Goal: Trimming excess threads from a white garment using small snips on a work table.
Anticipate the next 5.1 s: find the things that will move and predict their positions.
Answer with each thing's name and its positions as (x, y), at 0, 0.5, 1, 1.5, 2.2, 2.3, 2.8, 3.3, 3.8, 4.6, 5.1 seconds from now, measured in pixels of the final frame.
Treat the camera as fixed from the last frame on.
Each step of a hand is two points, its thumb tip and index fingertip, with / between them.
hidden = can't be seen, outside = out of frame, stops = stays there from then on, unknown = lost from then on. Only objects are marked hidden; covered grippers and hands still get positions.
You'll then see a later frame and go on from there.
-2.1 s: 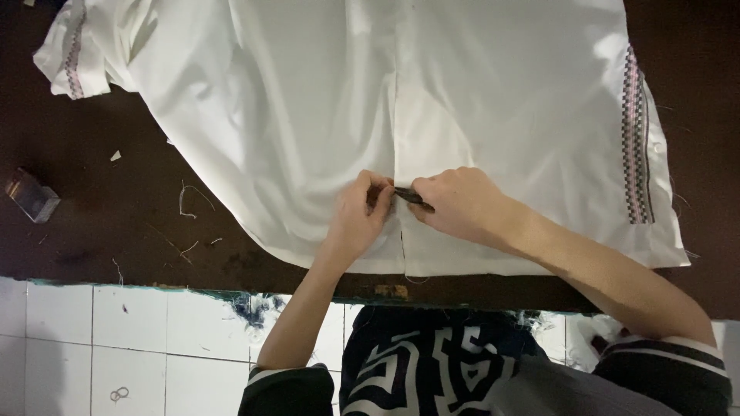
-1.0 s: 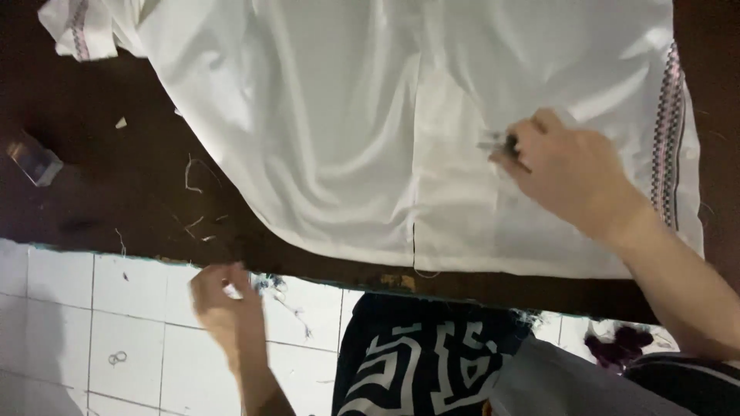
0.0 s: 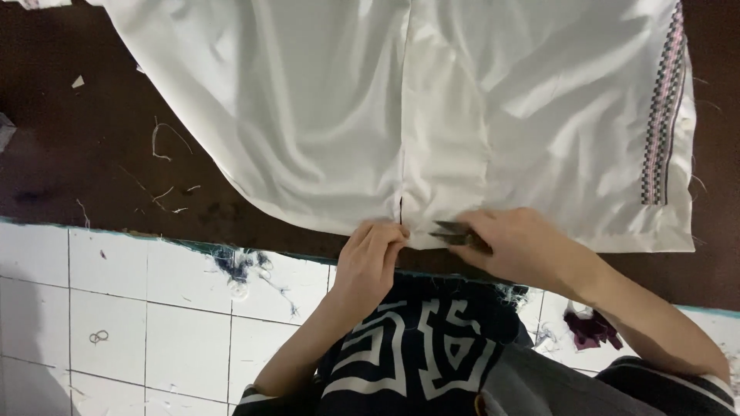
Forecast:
white garment with patterned trim: (405, 92) (404, 100) (401, 100) (402, 100) (404, 96) (404, 96) (400, 92) (401, 81) (405, 80) (406, 79) (403, 71)
small black thread snips: (457, 233) (453, 238) (447, 243) (409, 249) (428, 240) (439, 221) (466, 213) (469, 181) (472, 181) (445, 192) (487, 147)
left hand: (403, 239)/(404, 246) (389, 238)/(391, 243) (371, 239)/(374, 239) (375, 241)/(377, 245) (389, 280)/(390, 289) (377, 299)/(380, 297) (358, 214)/(359, 210) (404, 188)/(408, 159) (399, 181)/(398, 189) (405, 182)/(412, 162) (439, 132)/(443, 135)
right hand: (455, 257)/(459, 231) (446, 252)/(451, 238) (443, 261)/(450, 240) (413, 266)/(420, 251) (421, 252)/(427, 245) (434, 244)/(437, 230) (459, 231)/(452, 212) (457, 189)/(444, 179) (457, 182)/(450, 179) (445, 190)/(437, 176) (470, 159)/(487, 137)

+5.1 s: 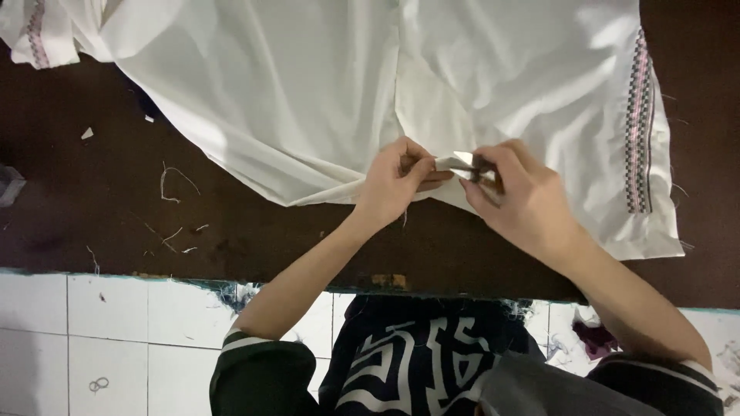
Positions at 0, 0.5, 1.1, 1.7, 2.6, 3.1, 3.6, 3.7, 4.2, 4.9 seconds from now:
white garment with patterned trim: (393, 106) (395, 102) (396, 104) (396, 102) (390, 76) (391, 66) (390, 68) (388, 68) (376, 39) (387, 42)
small black thread snips: (478, 170) (448, 180) (444, 184) (453, 175) (459, 146) (468, 129) (471, 124) (470, 124) (460, 137) (485, 121)
left hand: (431, 159)/(435, 161) (435, 162)/(435, 165) (427, 175)/(436, 165) (360, 321)/(374, 316) (375, 144)/(387, 149) (407, 155)/(413, 143) (424, 157)/(417, 141) (432, 154)/(420, 141) (418, 141)/(415, 150) (425, 144)/(426, 155)
right hand: (463, 182)/(476, 161) (445, 194)/(460, 179) (445, 195)/(458, 183) (444, 188)/(459, 187) (454, 161)/(470, 140) (458, 141)/(475, 118) (466, 133)/(480, 112) (467, 133)/(481, 111) (451, 146)/(464, 127) (465, 133)/(489, 111)

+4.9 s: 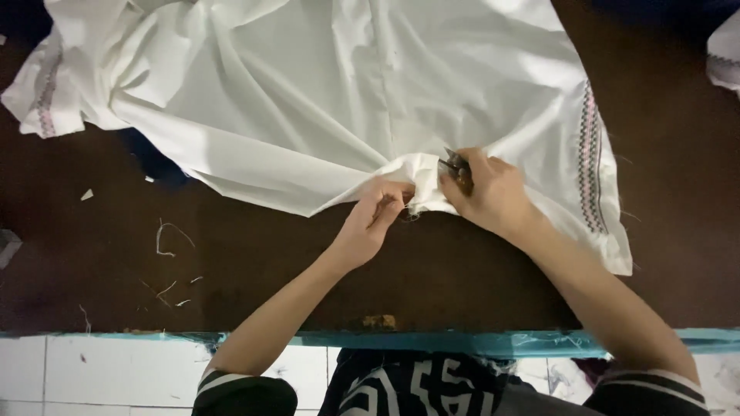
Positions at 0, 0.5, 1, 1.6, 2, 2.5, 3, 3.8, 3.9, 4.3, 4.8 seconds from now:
white garment with patterned trim: (364, 106) (370, 107) (371, 105) (361, 106) (366, 110) (364, 100) (364, 105) (378, 98) stops
small black thread snips: (457, 169) (437, 219) (428, 217) (435, 214) (454, 197) (454, 164) (456, 164) (467, 154) (472, 160) (436, 199) (437, 200)
left hand: (403, 195)/(405, 204) (406, 202)/(408, 211) (409, 205)/(412, 212) (410, 210)/(409, 217) (408, 205)/(409, 214) (408, 170)/(408, 178) (419, 186)/(418, 187) (414, 180)/(414, 187) (412, 179)/(413, 186) (418, 181)/(416, 187) (423, 182)/(421, 190)
right hand: (440, 180)/(459, 160) (439, 228)/(452, 228) (434, 225)/(444, 226) (437, 219)/(443, 216) (440, 207)/(446, 167) (437, 171)/(444, 182) (439, 177)/(447, 175) (450, 173)/(460, 141) (456, 174)/(466, 143) (439, 214)/(456, 207) (443, 216)/(463, 215)

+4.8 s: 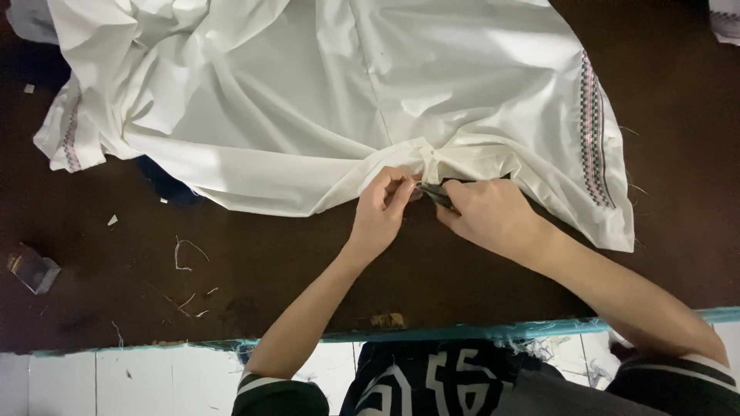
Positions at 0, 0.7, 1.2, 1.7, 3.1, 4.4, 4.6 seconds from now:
white garment with patterned trim: (358, 102) (353, 110) (358, 115) (360, 111) (352, 86) (331, 104) (333, 100)
small black thread snips: (435, 194) (476, 148) (455, 152) (460, 146) (469, 107) (441, 183) (414, 202)
left hand: (414, 177)/(415, 185) (416, 183)/(416, 175) (469, 339)/(478, 338) (424, 199)/(401, 173) (386, 189)/(384, 202) (386, 184)/(389, 189) (386, 184)/(388, 189)
right hand: (443, 209)/(462, 206) (457, 160)/(454, 146) (435, 162)/(452, 176) (445, 160)/(447, 169) (460, 105)/(468, 96) (437, 198)/(449, 175) (430, 220)/(435, 207)

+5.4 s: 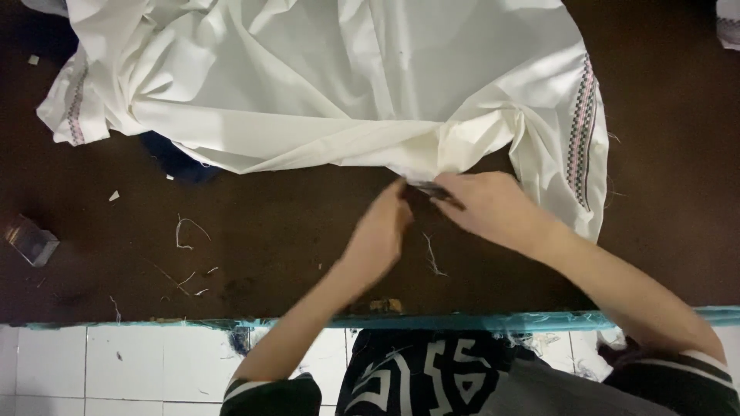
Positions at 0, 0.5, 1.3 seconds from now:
small black thread snips: (432, 191) (488, 131) (478, 149)
left hand: (408, 214)/(413, 199) (461, 201)/(436, 171) (427, 149)/(426, 150)
right hand: (440, 202)/(442, 189) (474, 139)/(475, 106) (461, 145)/(468, 162)

